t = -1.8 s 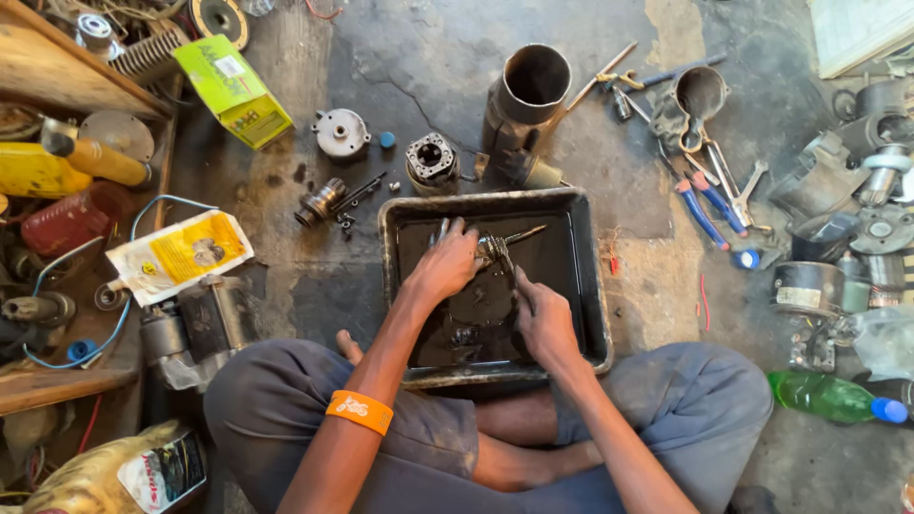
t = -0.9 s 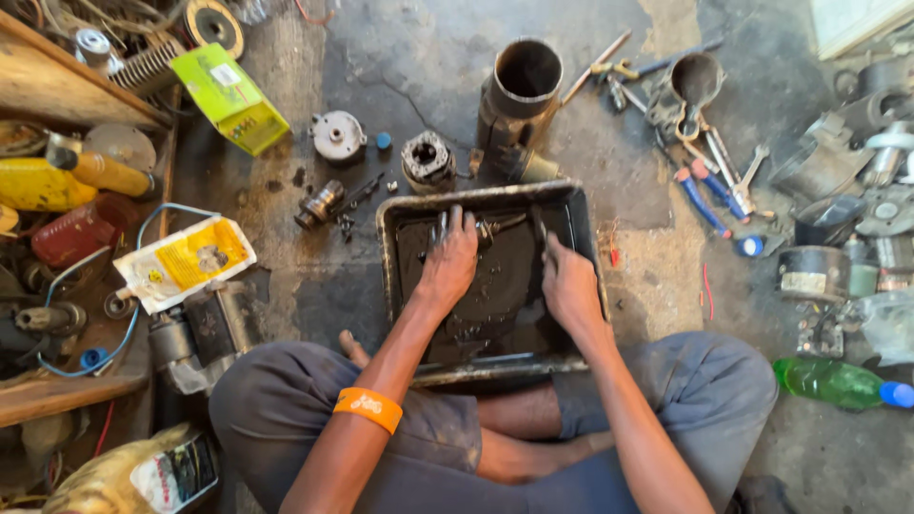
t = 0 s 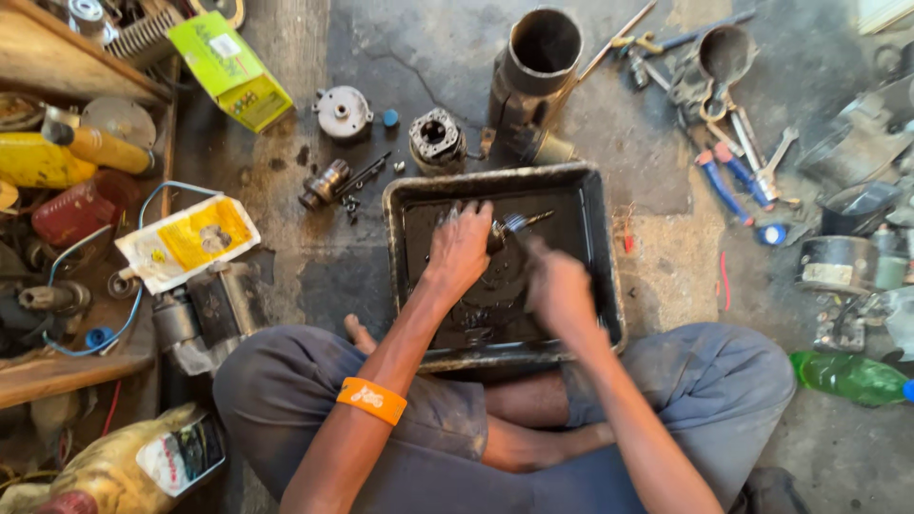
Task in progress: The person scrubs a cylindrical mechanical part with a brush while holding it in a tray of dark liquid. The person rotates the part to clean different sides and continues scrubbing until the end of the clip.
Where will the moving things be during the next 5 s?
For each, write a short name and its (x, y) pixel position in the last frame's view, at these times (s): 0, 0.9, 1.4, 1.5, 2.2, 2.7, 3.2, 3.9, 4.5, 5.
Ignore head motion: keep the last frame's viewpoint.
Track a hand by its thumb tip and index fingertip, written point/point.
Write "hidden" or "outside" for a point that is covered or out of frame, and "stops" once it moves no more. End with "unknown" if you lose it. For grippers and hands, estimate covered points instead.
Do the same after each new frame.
grimy toothbrush: (528, 243) (553, 239) (536, 252) (533, 243) (545, 246) (562, 223) (560, 245) (537, 251) (532, 249) (552, 246)
left hand: (482, 255)/(485, 208) (493, 252)/(482, 225) (466, 230)/(477, 194) (471, 236)/(481, 203) (492, 249)/(480, 221) (494, 250)/(485, 216) (479, 254)/(492, 225) (470, 237)/(485, 192) (474, 243)/(496, 200) (482, 249)/(487, 202)
right hand: (539, 270)/(530, 255) (558, 264)/(556, 233) (550, 274)/(539, 253) (546, 263)/(538, 238) (544, 264)/(533, 257) (563, 263)/(560, 229) (559, 266)/(553, 239) (549, 276)/(541, 249) (540, 267)/(532, 258) (553, 263)/(546, 247)

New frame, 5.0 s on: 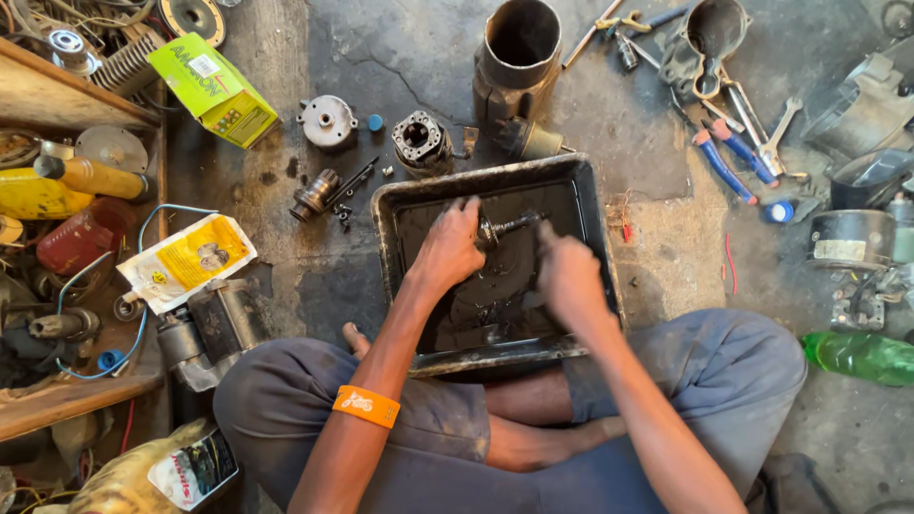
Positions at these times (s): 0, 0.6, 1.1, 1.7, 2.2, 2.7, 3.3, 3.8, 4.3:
grimy toothbrush: (544, 237) (510, 251) (516, 241) (523, 241) (525, 234) (530, 235) (529, 238) (512, 258) (514, 245)
left hand: (474, 245)/(475, 198) (479, 238)/(474, 212) (480, 241)/(473, 213) (482, 248)/(474, 217) (473, 241)/(468, 191) (484, 242)/(472, 216) (487, 246)/(476, 207) (476, 255)/(487, 202) (474, 252)/(489, 206)
right hand: (546, 254)/(538, 239) (528, 258)/(521, 232) (535, 252)/(525, 224) (538, 270)/(528, 237) (542, 255)/(532, 239) (540, 252)/(542, 263) (549, 254)/(531, 215) (539, 273)/(526, 238) (528, 264)/(521, 243)

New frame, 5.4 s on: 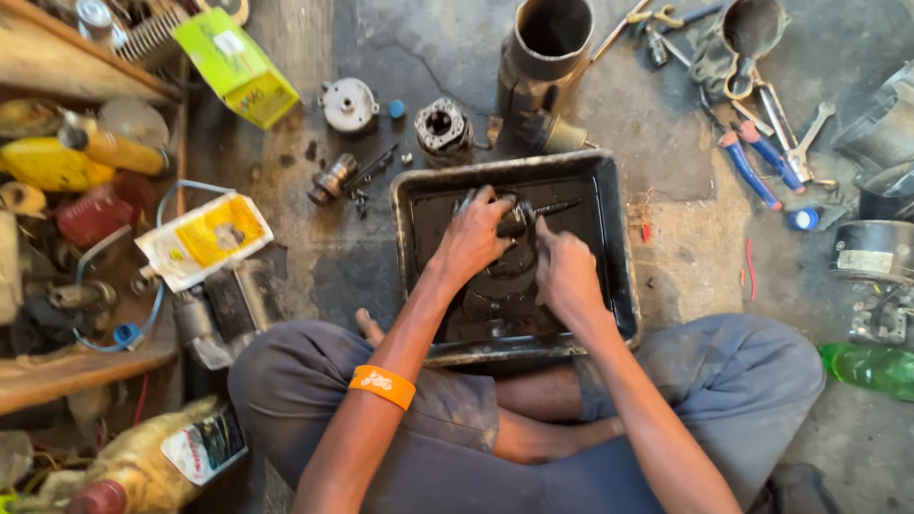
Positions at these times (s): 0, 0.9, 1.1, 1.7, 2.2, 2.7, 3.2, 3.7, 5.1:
grimy toothbrush: (537, 228) (542, 274) (549, 249) (545, 241) (554, 238) (537, 272) (558, 224) (556, 234) (532, 268)
left hand: (511, 248)/(514, 201) (511, 242)/(503, 197) (498, 229)/(500, 182) (507, 238)/(500, 217) (509, 237)/(503, 212) (504, 230)/(494, 184) (508, 236)/(497, 191) (505, 233)/(497, 204) (507, 232)/(483, 205)
right hand: (545, 249)/(540, 223) (554, 295)/(545, 277) (562, 274)/(549, 246) (552, 260)/(546, 225) (567, 272)/(554, 229) (550, 281)/(538, 259) (564, 246)/(555, 226) (571, 239)/(567, 261) (550, 294)/(544, 265)

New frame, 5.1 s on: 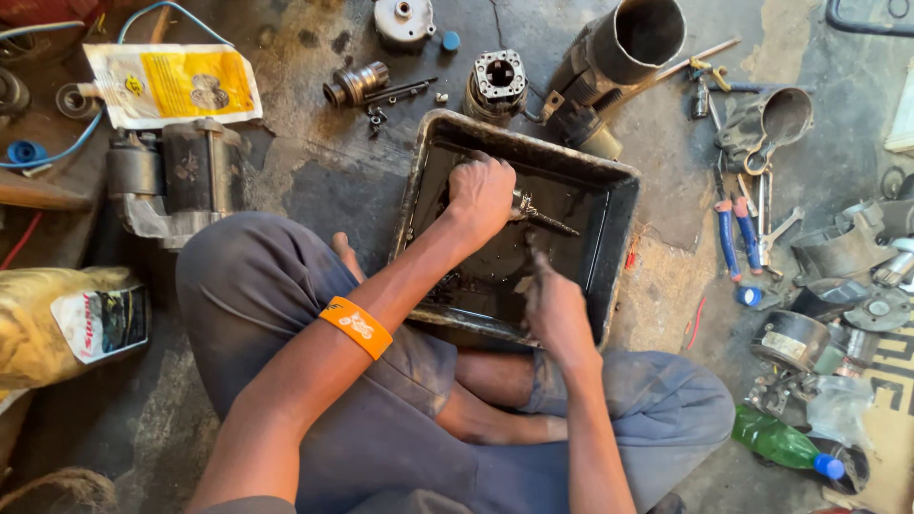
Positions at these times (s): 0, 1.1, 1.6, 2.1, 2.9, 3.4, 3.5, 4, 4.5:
grimy toothbrush: (536, 257) (571, 254) (552, 242) (547, 262) (529, 247) (543, 226) (511, 247) (522, 241) (551, 226)
left hand: (510, 214)/(495, 179) (503, 218)/(493, 188) (518, 217)/(502, 165) (508, 237)/(519, 173) (480, 228)/(484, 218) (478, 212)/(480, 205) (479, 207)/(483, 201) (495, 231)/(494, 164) (496, 227)/(492, 186)
right hand: (548, 287)/(546, 257) (569, 277)/(576, 254) (553, 264)/(555, 235) (555, 279)/(556, 259) (530, 265)/(526, 237) (543, 263)/(545, 231) (529, 268)/(523, 235) (531, 267)/(525, 229) (557, 256)/(558, 222)

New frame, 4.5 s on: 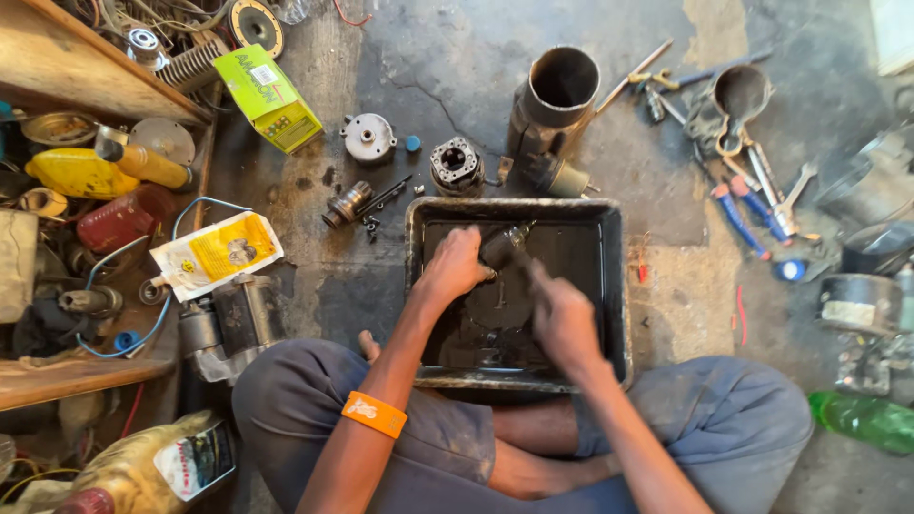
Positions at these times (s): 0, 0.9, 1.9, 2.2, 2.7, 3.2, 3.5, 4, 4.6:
grimy toothbrush: (527, 263) (525, 281) (534, 254) (539, 253) (548, 255) (538, 256) (546, 256) (531, 261) (535, 266)
left hand: (489, 275)/(476, 239) (494, 275)/(487, 229) (496, 275)/(490, 223) (500, 277)/(489, 215) (500, 278)/(483, 216) (497, 279)/(488, 214) (493, 268)/(489, 224) (491, 268)/(491, 234) (512, 281)/(503, 250)
right hand: (541, 289)/(532, 258) (532, 292)/(529, 265) (532, 294)/(526, 270) (538, 287)/(536, 267) (541, 287)/(541, 275) (541, 293)/(534, 269) (543, 286)/(544, 266) (535, 282)/(533, 267) (545, 277)/(545, 265)

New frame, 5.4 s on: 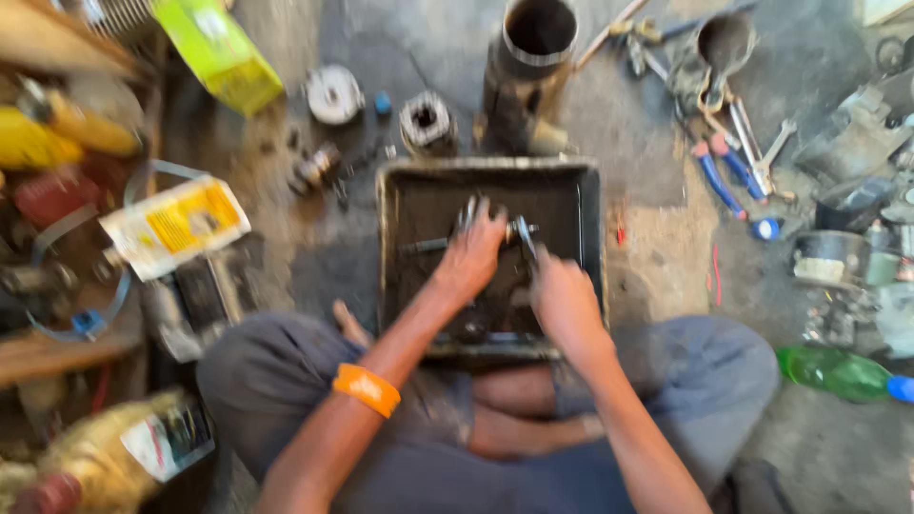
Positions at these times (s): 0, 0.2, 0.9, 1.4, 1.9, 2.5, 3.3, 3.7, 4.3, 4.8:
cylindrical metal armature with shaft: (483, 236) (484, 236) (477, 227) (482, 228) (485, 235) (492, 237) (493, 257) (502, 236) (497, 241) (502, 231)
grimy toothbrush: (530, 248) (530, 238) (548, 249) (525, 228) (530, 232) (562, 315) (564, 351) (577, 356) stops
green plastic bottle with blue cap: (843, 373) (843, 373) (843, 373) (843, 373) (843, 373) (843, 373) (843, 373) (843, 373) (843, 373) (832, 356)
left hand: (486, 245)/(501, 223) (494, 242)/(505, 219) (477, 234)/(484, 200) (492, 247)/(491, 229) (495, 255)/(498, 228) (501, 255)/(499, 222) (513, 275)/(505, 222) (518, 257)/(506, 231) (501, 263)/(482, 219) (499, 253)/(481, 211)
right hand: (542, 265)/(537, 253) (539, 263)/(537, 252) (555, 264)/(557, 248) (537, 259)/(537, 248) (546, 275)/(545, 258) (577, 342)/(575, 321) (562, 386)/(576, 356) (624, 418)/(638, 388) (844, 421)/(811, 411) (868, 380)/(830, 322)

